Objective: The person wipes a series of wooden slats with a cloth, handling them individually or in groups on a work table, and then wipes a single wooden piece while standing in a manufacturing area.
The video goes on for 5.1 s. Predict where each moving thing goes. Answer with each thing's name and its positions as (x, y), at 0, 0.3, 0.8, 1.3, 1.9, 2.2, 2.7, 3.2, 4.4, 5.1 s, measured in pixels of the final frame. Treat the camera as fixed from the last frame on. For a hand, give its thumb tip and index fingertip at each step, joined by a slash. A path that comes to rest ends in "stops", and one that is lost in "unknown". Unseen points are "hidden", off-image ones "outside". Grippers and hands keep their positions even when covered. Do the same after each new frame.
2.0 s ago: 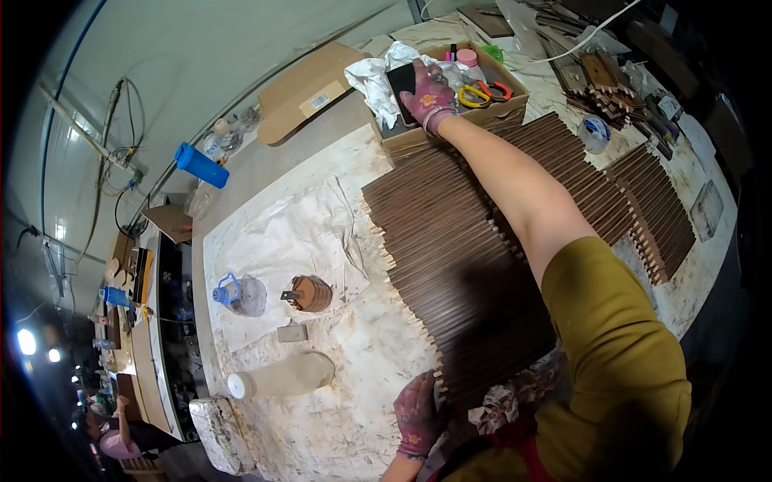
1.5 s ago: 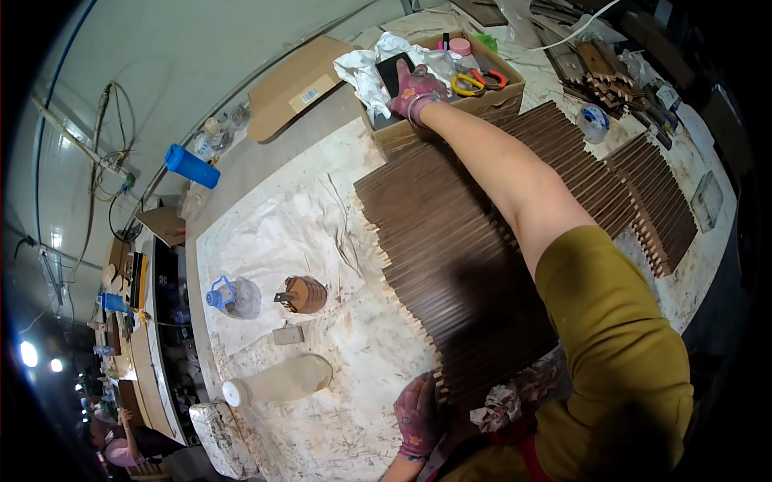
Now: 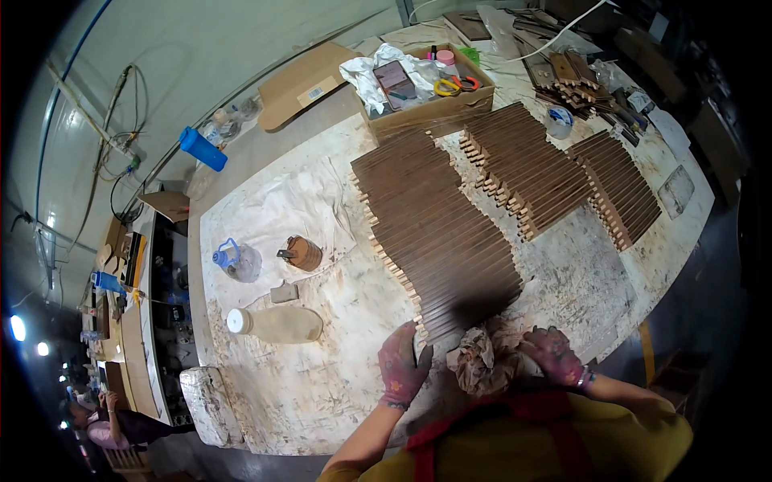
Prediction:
stained white cloth: (485, 359) (485, 359) (485, 359) (485, 359) (491, 354) (480, 362) (489, 360) (571, 313) (568, 336) (529, 354)
left hand: (427, 347)/(412, 324) (423, 347)/(412, 324) (416, 344)/(412, 326) (422, 348)/(411, 325) (420, 347)/(410, 324) (418, 346)/(411, 324) (415, 346)/(406, 324) (417, 344)/(411, 327) (406, 346)/(404, 332) (490, 359)/(496, 346)
right hand: (531, 365)/(524, 343) (525, 376)/(522, 347) (525, 377)/(524, 350) (525, 377)/(524, 350) (520, 367)/(518, 332) (488, 381)/(477, 349) (497, 355)/(491, 342) (594, 308)/(594, 308) (598, 328)/(600, 326) (570, 338)/(540, 318)

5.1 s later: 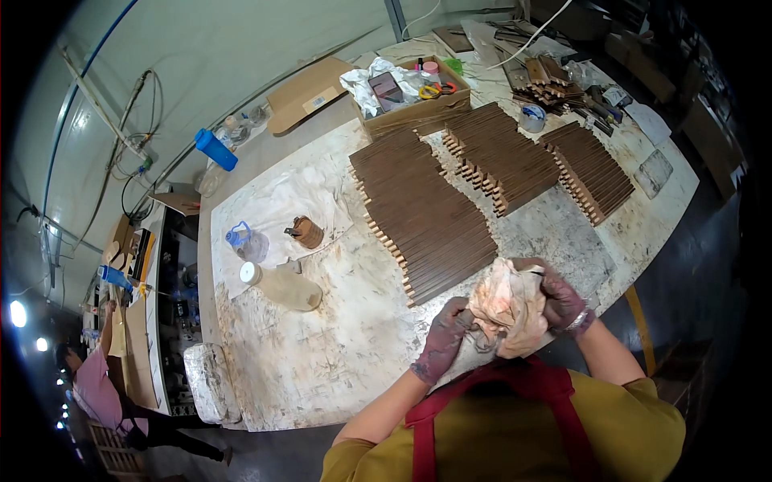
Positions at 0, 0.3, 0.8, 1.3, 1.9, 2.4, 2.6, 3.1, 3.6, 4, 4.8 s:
stained white cloth: (508, 307) (476, 321) (511, 286) (512, 295) (495, 289) (487, 288) (482, 288) (476, 303) (498, 304) (493, 316) (500, 310)
clear plastic bottle with white cap: (283, 287) (283, 287) hidden hidden (463, 313) (452, 312) (449, 309) (444, 305) (447, 294) (439, 311) (286, 279)
left hand: (472, 313)/(477, 304) (441, 326)/(441, 308) (314, 284)/(286, 275) (323, 292)/(272, 272) (451, 338)/(436, 296) (429, 337)/(437, 293) (419, 329)/(437, 287) (410, 318)/(438, 278) (399, 311)/(438, 271) (394, 323)/(429, 287) (307, 280)/(271, 273)
right hand: (540, 282)/(513, 271) (495, 326)/(472, 307) (524, 285)/(506, 282) (523, 298)/(509, 291) (492, 298)/(497, 261) (483, 317)/(501, 269) (487, 318)/(492, 275) (490, 313)/(479, 290) (503, 309)/(484, 303) (501, 328)/(483, 320) (522, 319)/(491, 303)

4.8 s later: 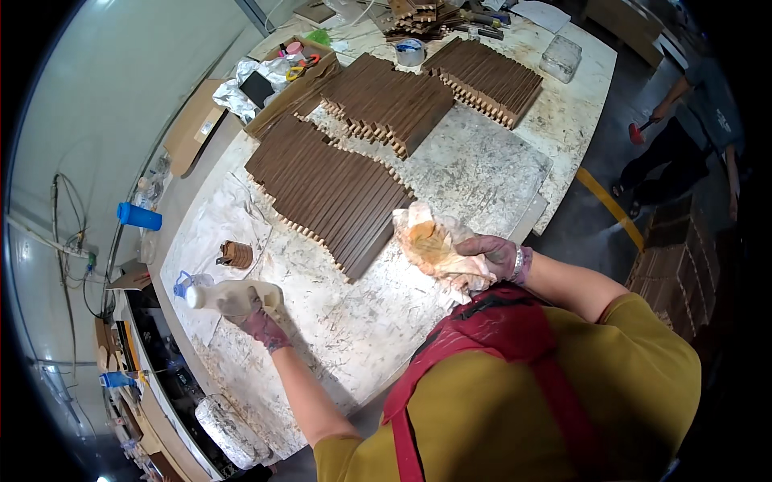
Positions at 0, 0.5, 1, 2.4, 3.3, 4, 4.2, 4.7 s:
stained white cloth: (437, 247) (453, 255) (501, 190) (521, 87) (488, 54) (476, 60) (477, 59) (468, 69)
left hand: (253, 289)/(223, 297) (316, 311)/(288, 288) (490, 215)/(490, 202) (516, 127)/(492, 96) (510, 116)/(476, 82) stops
right hand: (458, 249)/(424, 243) (472, 256)/(441, 262) (514, 185)/(490, 181) (537, 95)/(527, 89) (486, 61)/(484, 58) (494, 67)/(481, 67) (498, 66)/(485, 66) (485, 69)/(479, 66)

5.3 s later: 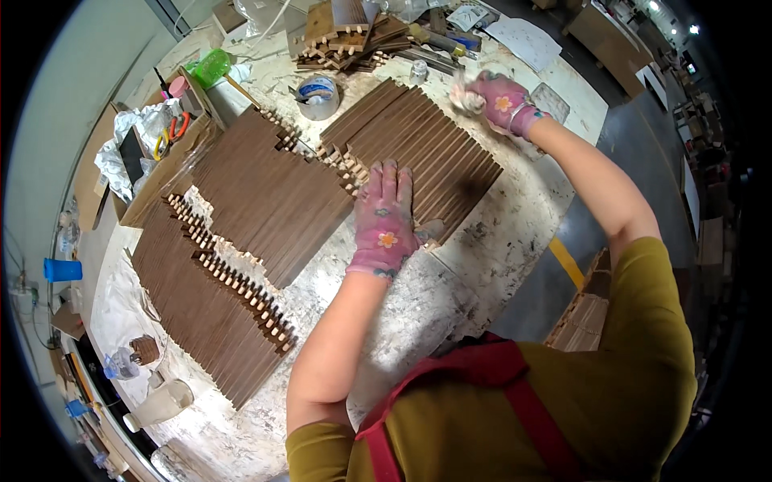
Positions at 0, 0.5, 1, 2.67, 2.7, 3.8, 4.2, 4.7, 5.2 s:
stained white cloth: (468, 96) (445, 106) (399, 136) (402, 144) (412, 134) (400, 98) (395, 92) (411, 101) (402, 95)
left hand: (434, 222)/(401, 170) (431, 222)/(400, 168) (429, 224)/(399, 169) (433, 224)/(403, 170) (433, 225)/(403, 170) (386, 152)/(337, 114) (394, 152)/(348, 124) (406, 140)/(371, 119) (382, 156)/(336, 119)
right hand: (476, 110)/(466, 92) (461, 127)/(446, 118) (424, 141)/(415, 122) (421, 141)/(411, 127) (430, 137)/(421, 124) (418, 101)/(413, 94) (406, 89)/(388, 83) (437, 95)/(401, 89) (424, 102)/(391, 90)

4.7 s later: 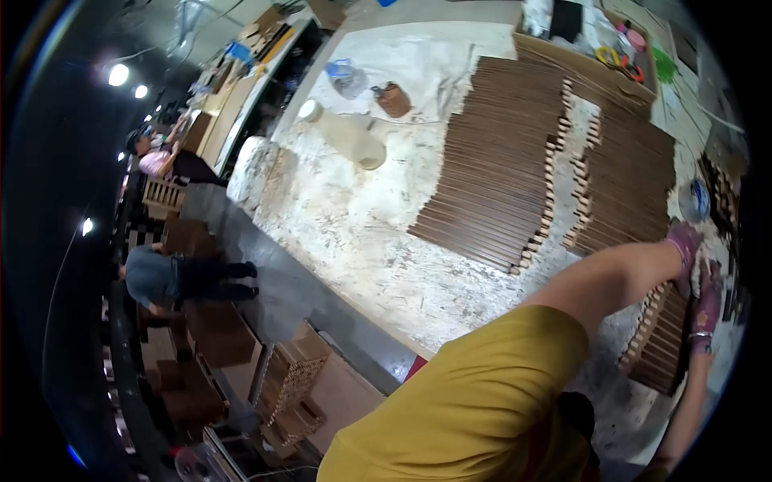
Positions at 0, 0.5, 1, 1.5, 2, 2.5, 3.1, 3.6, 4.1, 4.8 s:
stained white cloth: (702, 272) (710, 268) (716, 338) (674, 385) (702, 353) (692, 264) (690, 260) (700, 300) stops
left hand: (682, 290)/(686, 245) (671, 278)/(683, 218) (672, 273)/(682, 211) (593, 382)/(619, 367) (644, 309)/(661, 292) (670, 281)/(683, 231) (670, 288)/(684, 236) (680, 260)/(704, 230) (676, 262)/(702, 238) (692, 252)/(702, 213)
right hand: (711, 294)/(709, 258) (709, 290)/(711, 254) (714, 351)/(728, 327) (671, 404)/(684, 384) (704, 354)/(721, 333) (690, 274)/(697, 264) (689, 278)/(695, 274) (704, 284)/(712, 281) (702, 287)/(714, 277) (703, 291)/(713, 279)

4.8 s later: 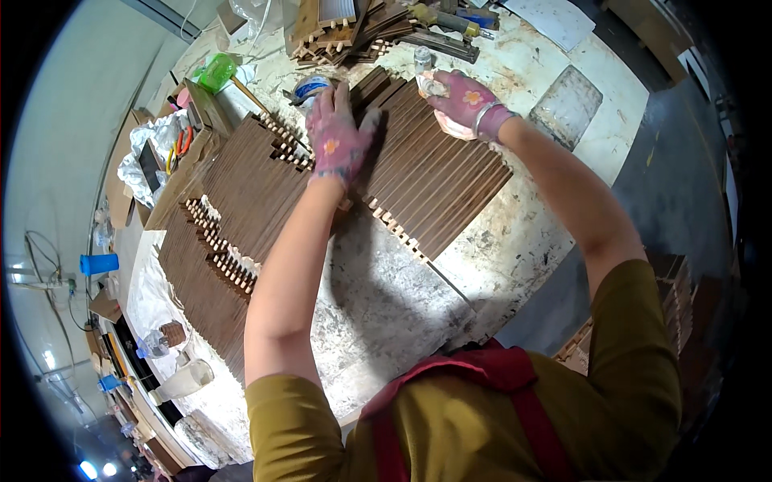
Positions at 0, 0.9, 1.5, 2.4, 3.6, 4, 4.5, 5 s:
stained white cloth: (443, 106) (448, 83) (431, 88) (429, 91) (438, 105) (424, 106) (432, 100) (483, 76)
left hand: (375, 113)/(342, 84) (375, 109)/(367, 84) (394, 95)/(386, 81) (396, 91)/(388, 81) (377, 137)/(364, 119) (376, 128)/(370, 123) (401, 112)/(394, 109) (417, 171)/(407, 144)
right hand: (431, 99)/(430, 77) (436, 78)/(437, 59) (414, 81)/(426, 63) (411, 81)/(423, 64) (420, 96)/(427, 80) (420, 103)/(418, 88) (422, 95)/(416, 79) (475, 69)/(467, 50)

